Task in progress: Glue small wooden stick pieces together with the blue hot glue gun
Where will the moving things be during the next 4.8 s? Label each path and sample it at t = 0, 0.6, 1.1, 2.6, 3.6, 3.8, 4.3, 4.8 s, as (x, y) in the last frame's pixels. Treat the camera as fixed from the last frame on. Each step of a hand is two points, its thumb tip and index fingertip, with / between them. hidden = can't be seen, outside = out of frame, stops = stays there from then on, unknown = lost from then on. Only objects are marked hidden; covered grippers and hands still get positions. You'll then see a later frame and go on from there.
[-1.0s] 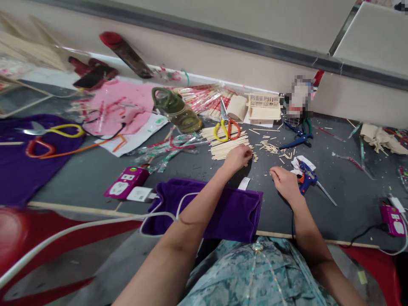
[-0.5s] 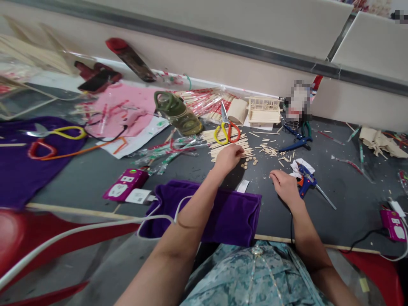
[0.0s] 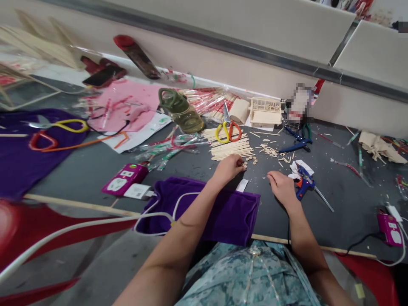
left hand: (244, 169)/(243, 165) (250, 164)/(247, 158) (251, 164)/(251, 157) (253, 160)/(251, 161) (245, 146)/(241, 157) (244, 145)/(241, 146) (232, 147)/(229, 143) (240, 140)/(236, 135)
right hand: (269, 177)/(266, 177) (269, 176)/(265, 177) (268, 176)/(265, 177) (265, 177)/(265, 181) (264, 177)/(265, 181) (265, 177)/(264, 180) (250, 181)/(245, 180) (264, 180)/(261, 179)

